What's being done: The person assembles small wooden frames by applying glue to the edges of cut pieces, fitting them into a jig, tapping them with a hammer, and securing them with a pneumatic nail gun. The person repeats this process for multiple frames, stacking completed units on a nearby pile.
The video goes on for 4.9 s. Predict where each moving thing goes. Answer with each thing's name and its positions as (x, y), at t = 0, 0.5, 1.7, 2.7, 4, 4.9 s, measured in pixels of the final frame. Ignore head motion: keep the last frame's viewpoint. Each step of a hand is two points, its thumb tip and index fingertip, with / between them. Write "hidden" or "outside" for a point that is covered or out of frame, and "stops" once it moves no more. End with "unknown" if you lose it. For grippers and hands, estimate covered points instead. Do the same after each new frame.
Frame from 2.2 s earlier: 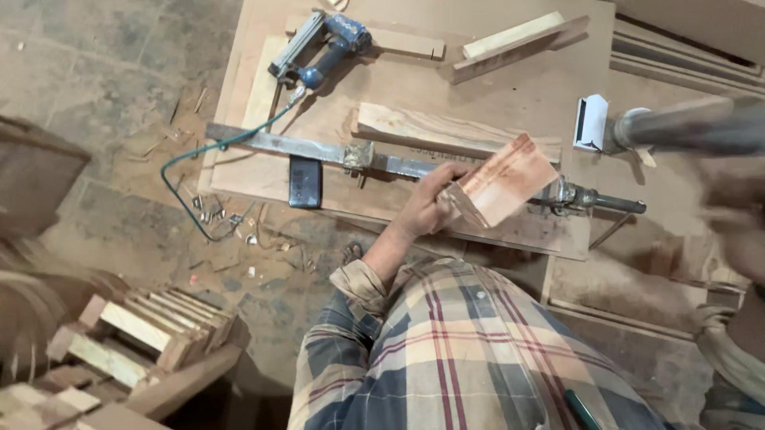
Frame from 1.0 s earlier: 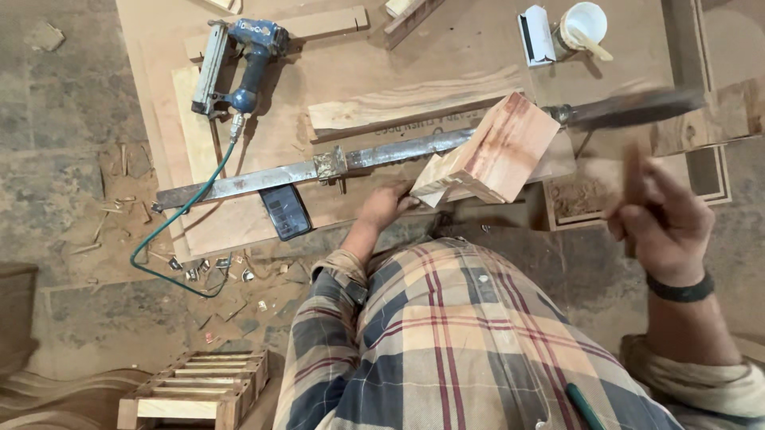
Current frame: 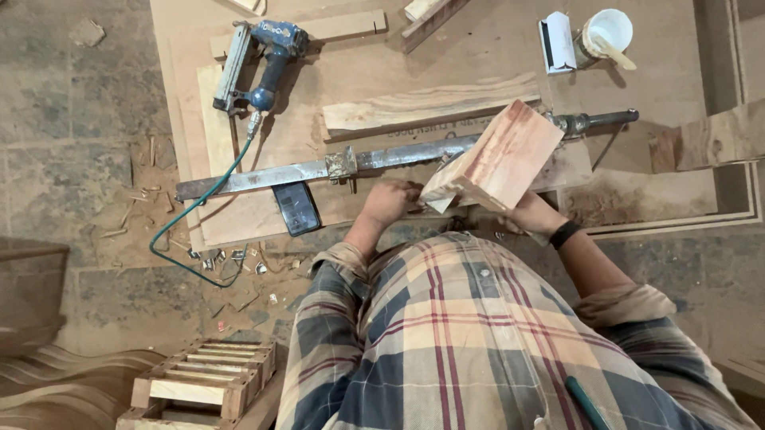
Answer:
wooden-handled hammer: (669, 118) (678, 101) (569, 211) (542, 201) (434, 199) (588, 197)
small wooden frame with end blocks: (493, 161) (509, 159) (474, 188) (458, 185) (467, 181) (428, 188)
left hand: (417, 201)/(420, 191) (471, 206)/(468, 151) (429, 193)/(423, 187) (402, 194)/(395, 174) (380, 187)/(370, 181) (357, 191)/(332, 199)
right hand: (505, 205)/(503, 205) (643, 189)/(661, 159) (552, 252)/(578, 222) (535, 244)/(542, 214) (461, 237)/(456, 205) (576, 228)/(573, 218)

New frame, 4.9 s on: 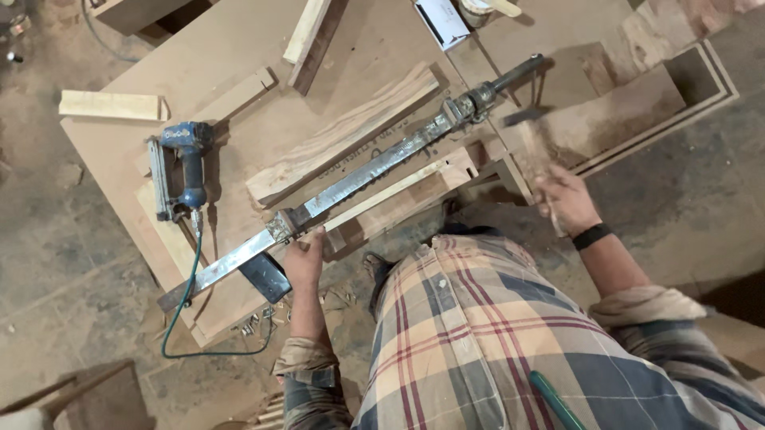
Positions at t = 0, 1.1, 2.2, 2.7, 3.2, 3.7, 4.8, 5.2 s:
wooden-handled hammer: (534, 149) (549, 123) stops
small wooden frame with end blocks: (388, 197) (418, 216) (382, 193) (386, 173) (386, 161) (360, 161) (390, 155) (372, 163)
long metal bar clamp: (365, 176) (365, 176) (365, 176) (365, 176) (365, 176) (365, 176) (278, 228) (284, 226)
left hand: (321, 231)/(306, 244) (334, 270)/(329, 252) (282, 247)/(292, 228) (311, 231)/(323, 219) (338, 240)/(333, 239) (329, 192)/(333, 194) (305, 231)/(305, 228) (311, 233)/(312, 233)
right hand: (537, 184)/(532, 173) (492, 172)/(486, 163) (462, 147)/(461, 134) (456, 132)/(451, 140) (454, 127)/(451, 137) (422, 126)/(430, 125) (446, 121)/(448, 138) (386, 182)/(364, 149)

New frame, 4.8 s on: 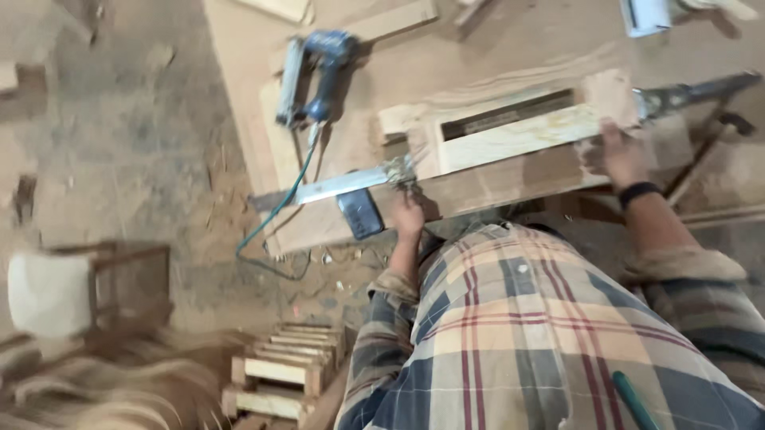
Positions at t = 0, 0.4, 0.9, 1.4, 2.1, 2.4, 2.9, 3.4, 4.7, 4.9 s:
small wooden frame with end blocks: (520, 135) (515, 136) (520, 131) (518, 134) (503, 146) (501, 148) (492, 154) (497, 160) (514, 161) (517, 158)
long metal bar clamp: (400, 170) (399, 171) (397, 169) (398, 169) (358, 175) stops
left hand: (408, 183)/(409, 180) (410, 187)/(409, 187) (404, 174)/(413, 174) (402, 173)/(412, 173) (450, 178)/(424, 119) (451, 180)/(420, 126) (447, 184)/(422, 121) (447, 185)/(421, 124) (451, 73)/(435, 47) (483, 47)/(460, 14)
right hand: (605, 117)/(592, 136) (520, 160)/(514, 118) (523, 150)/(512, 121) (515, 153)/(508, 121) (517, 159)/(508, 130) (508, 155)/(508, 133) (580, 153)/(577, 88) (601, 148)/(606, 73) (580, 104)/(596, 76) (582, 105)/(594, 79)

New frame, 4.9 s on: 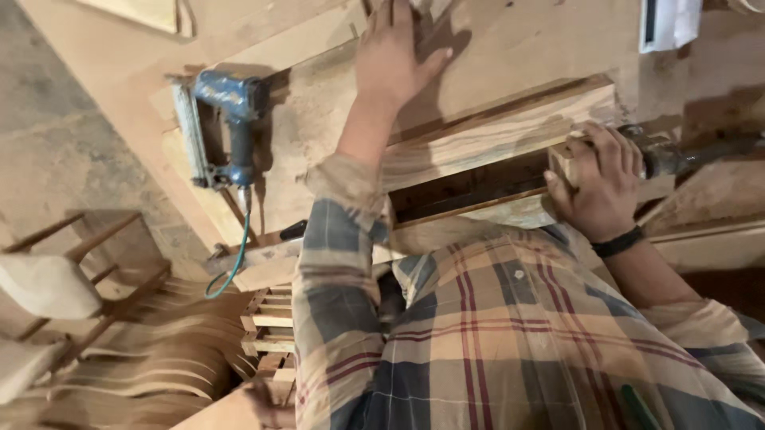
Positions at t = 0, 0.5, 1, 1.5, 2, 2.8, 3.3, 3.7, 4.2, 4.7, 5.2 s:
small wooden frame with end blocks: (478, 210) (471, 200) (459, 170) (459, 170) (459, 170) (459, 170) (459, 170) (458, 175) (455, 172) (449, 180) (452, 184)
pale wooden slat with darker backing strip: (430, 14) outside (520, 221) (475, 227) (460, 203) (463, 215) hidden hidden hidden hidden hidden
long metal bar clamp: (273, 252) (273, 252) (273, 252) (273, 252) (273, 252) (273, 252) (273, 252) (273, 252) (273, 252) (273, 252) (614, 152)
left hand: (438, 57)/(404, 4) (442, 10)/outside (464, 200)/(464, 168) (410, 268)/(389, 262) (392, 237)/(371, 228) (392, 237)/(371, 225) (405, 239)/(350, 239) (466, 230)/(460, 178) (470, 227)/(458, 180) stops
right hand: (552, 172)/(571, 140) (587, 155)/(601, 128) (636, 233)/(628, 189) (547, 204)/(538, 186) (536, 190)/(533, 175) (539, 200)/(544, 171) (538, 204)/(546, 179) (567, 205)/(582, 187) (558, 134)/(574, 106) (660, 147)/(691, 112) outside/(755, 166)

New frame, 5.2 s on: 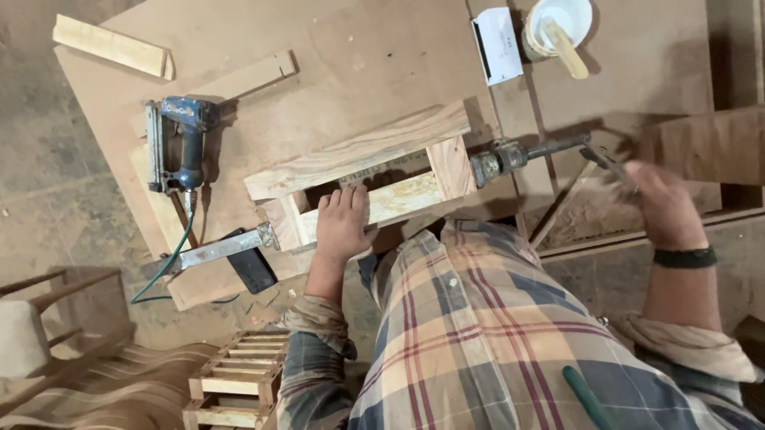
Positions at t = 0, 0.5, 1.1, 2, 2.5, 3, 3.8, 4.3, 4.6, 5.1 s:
wooden-handled hammer: (564, 197) (564, 197) (564, 197) (564, 197) (564, 197) (564, 197) (574, 187) (601, 200) (488, 249) (460, 253)
left hand: (375, 230)/(363, 187) (376, 230)/(364, 186) (379, 227)/(364, 186) (376, 226)/(365, 183) (384, 229)/(374, 182) (384, 231)/(374, 185) (382, 226)/(373, 180) (390, 224)/(376, 180) (392, 224)/(377, 194) (392, 225)/(377, 195)
right hand: (626, 165)/(609, 174) (556, 62)/(563, 68) (633, 139)/(643, 128) (570, 183)/(588, 171) (744, 130)/(723, 118) unknown

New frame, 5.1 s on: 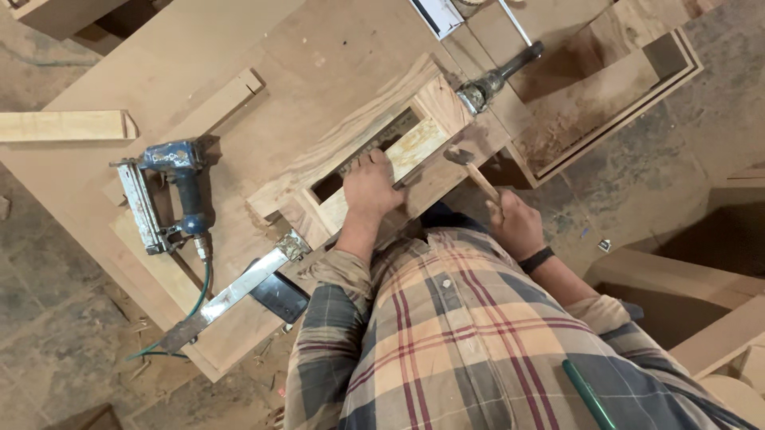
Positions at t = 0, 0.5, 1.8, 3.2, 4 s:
wooden-handled hammer: (478, 178) (505, 153) (362, 206) (337, 116) (360, 149)
small wooden frame with end blocks: (380, 167) (380, 165) (377, 163) (383, 177) (405, 182)
left hand: (402, 189)/(378, 164) (403, 187)/(378, 163) (342, 228)/(294, 199) (342, 232)/(314, 215) (351, 245)/(333, 231)
right hand: (487, 202)/(494, 198) (500, 180)/(504, 165) (407, 215)/(409, 205) (405, 117)/(384, 117) (417, 131)/(411, 142)

